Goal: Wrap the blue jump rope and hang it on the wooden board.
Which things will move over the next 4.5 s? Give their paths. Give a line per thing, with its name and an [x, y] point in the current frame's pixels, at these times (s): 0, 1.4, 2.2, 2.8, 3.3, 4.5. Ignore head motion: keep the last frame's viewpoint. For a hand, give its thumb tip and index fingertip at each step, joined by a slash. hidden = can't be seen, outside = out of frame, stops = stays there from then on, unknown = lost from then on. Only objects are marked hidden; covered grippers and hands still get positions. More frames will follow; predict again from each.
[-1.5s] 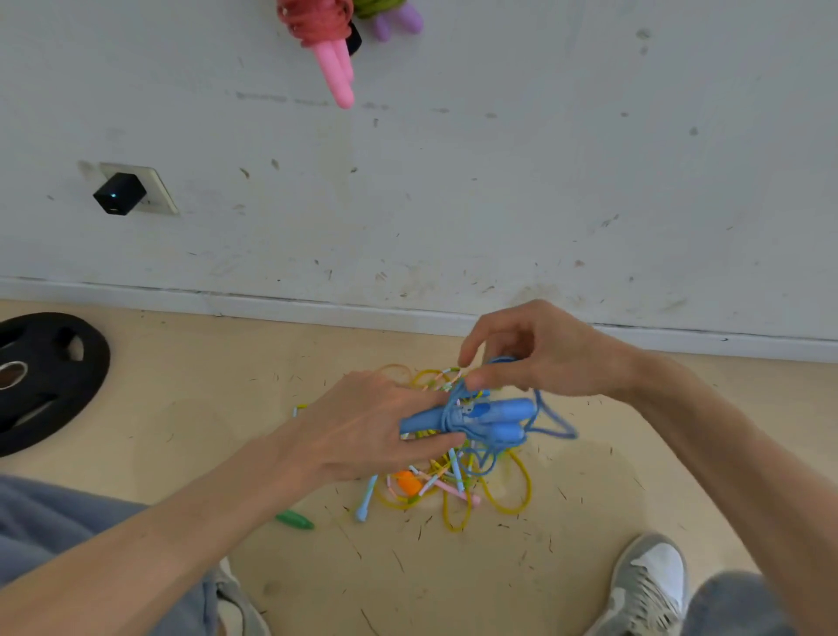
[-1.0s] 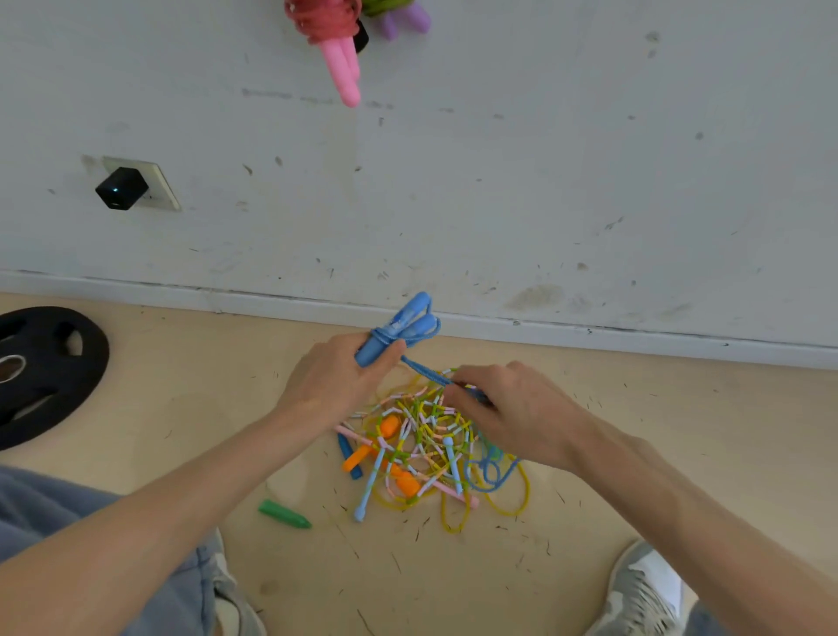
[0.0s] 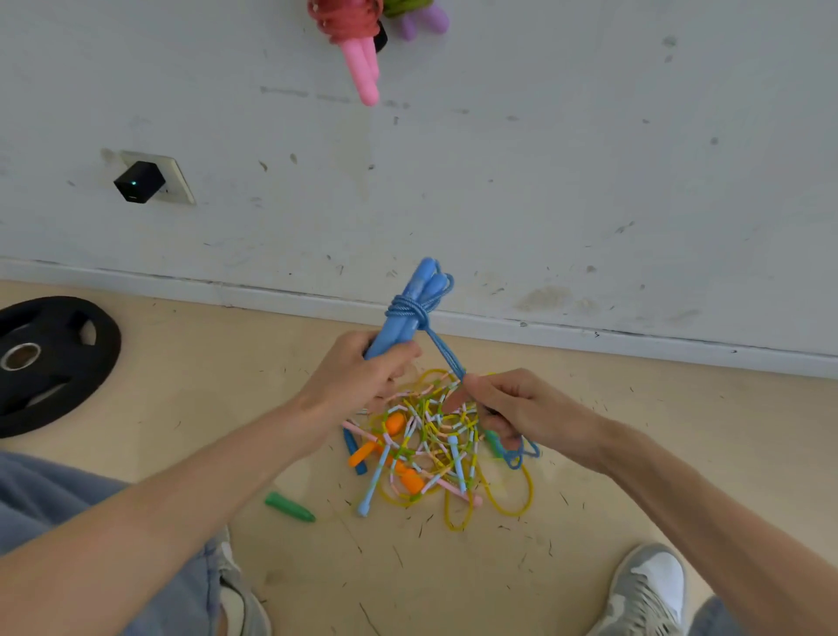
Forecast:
blue jump rope: [410, 309] [385, 321] [480, 422] [405, 361] [480, 400] [472, 368]
left hand: [415, 347]/[414, 364] [379, 345]/[362, 364] [443, 425]/[452, 408] [392, 380]/[378, 385] [457, 424]/[453, 414] [461, 397]/[461, 387]
right hand: [465, 376]/[447, 412] [473, 376]/[467, 396] [507, 358]/[509, 364] [454, 389]/[485, 413] [513, 388]/[510, 399] [492, 375]/[502, 380]

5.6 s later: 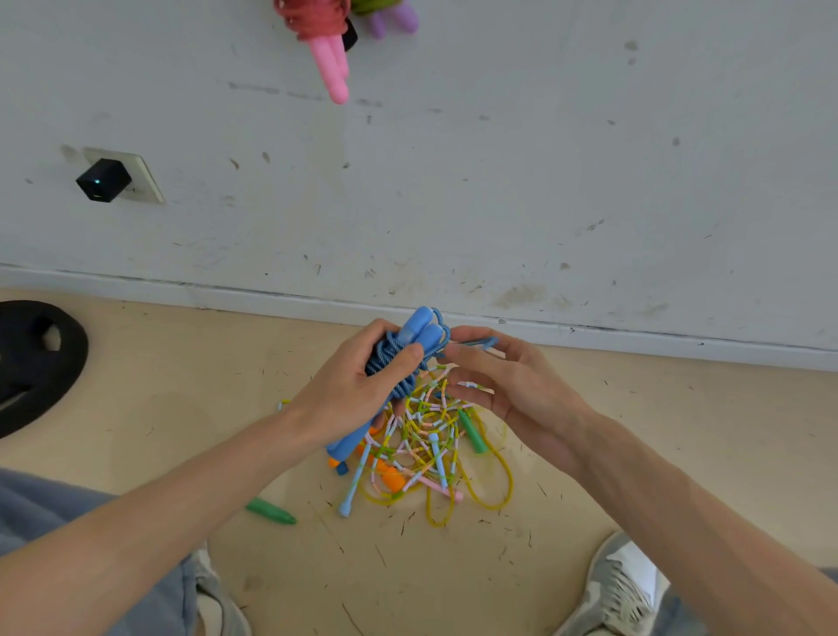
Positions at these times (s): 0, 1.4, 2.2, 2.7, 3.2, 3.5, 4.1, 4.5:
blue jump rope: [394, 368] [403, 380] [416, 379] [410, 369] [407, 371] [408, 384] [400, 370] [385, 373]
left hand: [417, 347]/[411, 355] [422, 335]/[433, 342] [440, 338]/[456, 343] [437, 341]/[444, 337] [433, 342]/[440, 343] [435, 360]/[439, 361] [429, 336]/[438, 343] [417, 346]/[430, 352]
right hand: [447, 350]/[443, 341] [454, 330]/[447, 351] [485, 286]/[433, 304] [461, 319]/[440, 319] [468, 334]/[448, 315] [463, 338]/[452, 327] [463, 335]/[439, 323] [449, 344]/[428, 326]

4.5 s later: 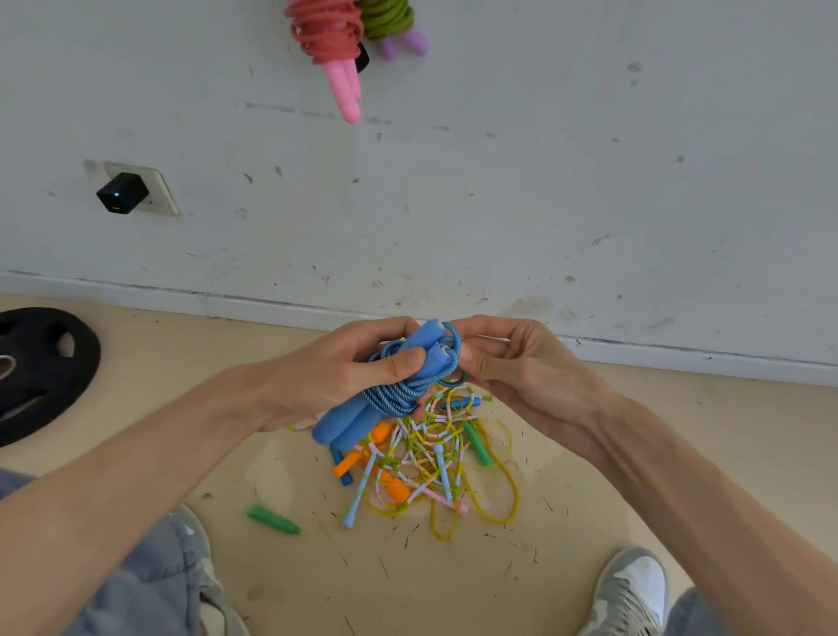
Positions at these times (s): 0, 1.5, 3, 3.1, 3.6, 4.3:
blue jump rope: [393, 384] [389, 394] [395, 386] [391, 394] [427, 293] outside
left hand: [424, 358]/[437, 363] [431, 360]/[421, 370] [459, 373]/[398, 375] [458, 375]/[402, 383] [447, 206]/[454, 202] outside
right hand: [456, 356]/[435, 338] [444, 350]/[441, 342] [484, 269]/[473, 285] [477, 268]/[465, 286] [439, 144]/[424, 186] outside

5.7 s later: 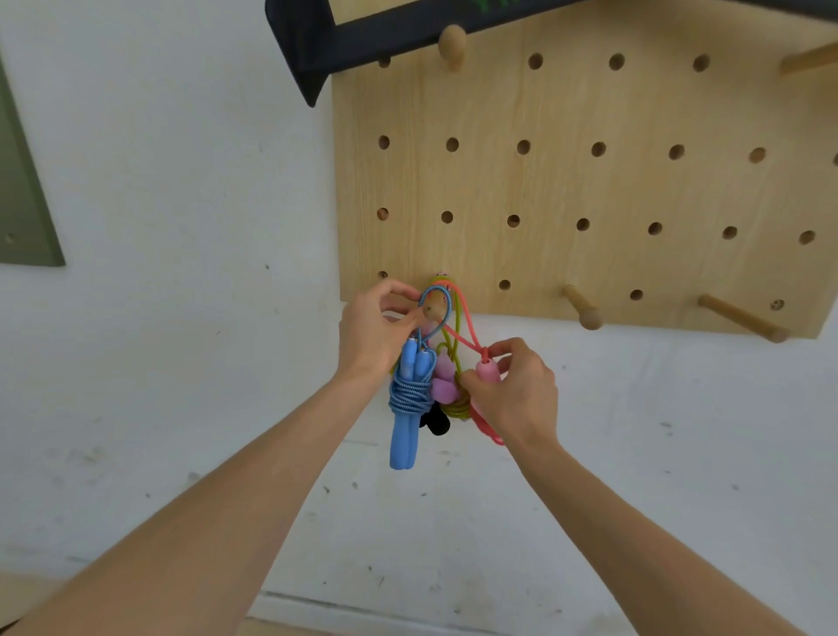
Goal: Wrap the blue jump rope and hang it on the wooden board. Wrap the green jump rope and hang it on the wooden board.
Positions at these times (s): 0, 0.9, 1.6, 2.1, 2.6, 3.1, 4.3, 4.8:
blue jump rope: [411, 392] [391, 400] stops
pink jump rope with red cord: [487, 400] [460, 428] stops
left hand: [428, 310]/[419, 301] [355, 571]/[367, 551] outside outside outside outside [444, 579]/[457, 615] outside
right hand: [467, 371]/[490, 353] [501, 544]/[530, 491] outside outside outside outside outside outside

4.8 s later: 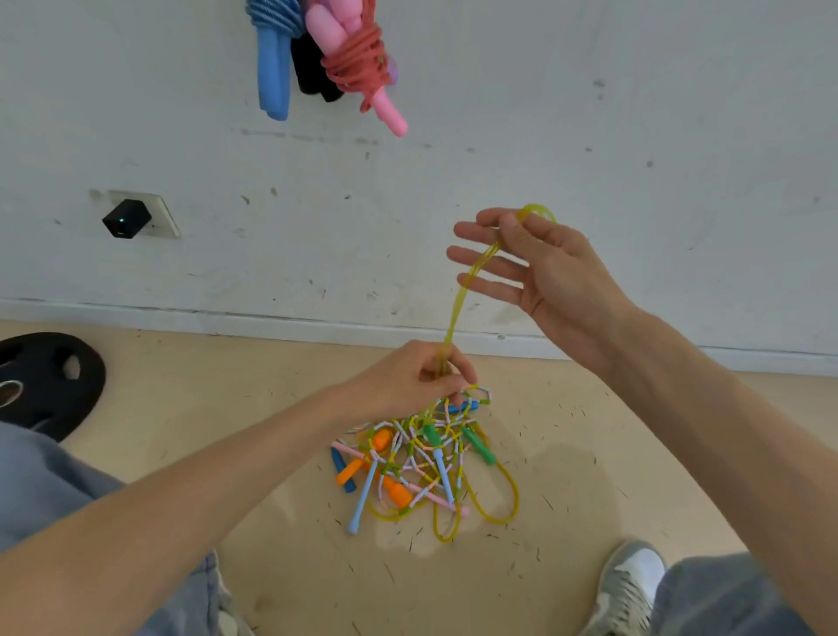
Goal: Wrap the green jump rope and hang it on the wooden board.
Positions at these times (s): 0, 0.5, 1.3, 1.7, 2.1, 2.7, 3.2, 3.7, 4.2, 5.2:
green-handled jump rope with yellow cord: [452, 334] [439, 319] [445, 348] [411, 350] [416, 357] [406, 371] [442, 379] [452, 374] [440, 360] [384, 297]
left hand: [458, 378]/[467, 382] [435, 321]/[458, 323] [442, 314]/[458, 333] [399, 244]/[421, 255] [433, 278]/[466, 289] [396, 262]/[422, 265] [455, 331]/[468, 357] [454, 359]/[479, 366] [461, 358]/[473, 379] [401, 320]/[381, 327]
right hand: [505, 220]/[479, 226] [521, 202]/[489, 231] [522, 263]/[511, 266] [433, 339]/[413, 353] [454, 280]/[435, 279] [419, 336]/[384, 357] [458, 303]/[446, 292] [474, 293]/[461, 297] [477, 287]/[469, 290] [444, 348]/[427, 337]

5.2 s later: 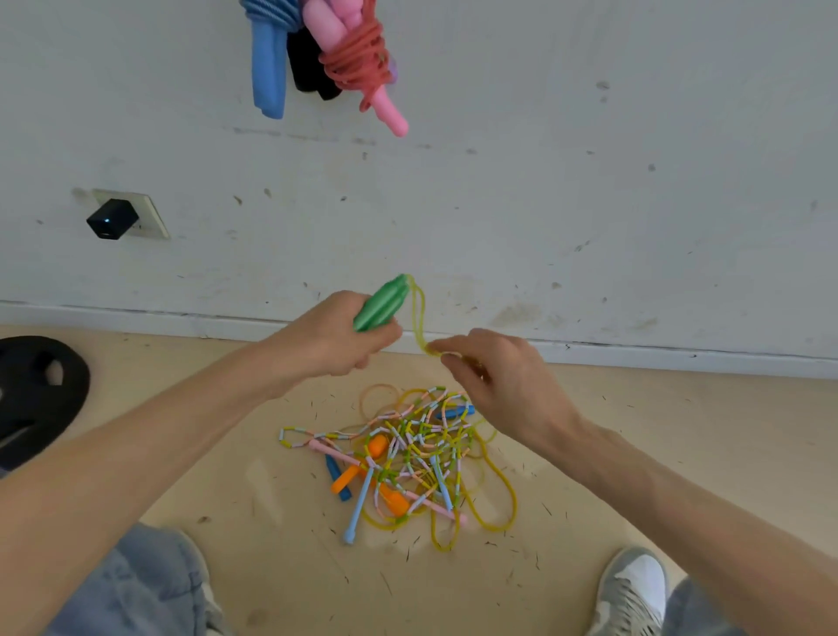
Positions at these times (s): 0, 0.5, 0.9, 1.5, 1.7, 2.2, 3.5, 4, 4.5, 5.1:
green-handled jump rope with yellow cord: [384, 303] [420, 386] [437, 381] [414, 376] [434, 395] [447, 366] [456, 399] [411, 334] [454, 408] [416, 307]
left hand: [402, 327]/[381, 335] [452, 403]/[418, 396] [459, 392]/[429, 405] [428, 371]/[408, 381] [443, 373]/[430, 397] [479, 376]/[453, 390] [448, 421]/[417, 415] [409, 356]/[404, 371] [417, 411]/[424, 394] [410, 329]/[386, 341]
right hand: [447, 356]/[428, 344] [429, 363]/[412, 365] [439, 354]/[440, 350] [442, 349]/[454, 384] [452, 330]/[462, 366] [459, 385]/[479, 410] [452, 377]/[465, 376] [442, 368]/[430, 389] [439, 368]/[442, 371] [445, 369]/[438, 402]

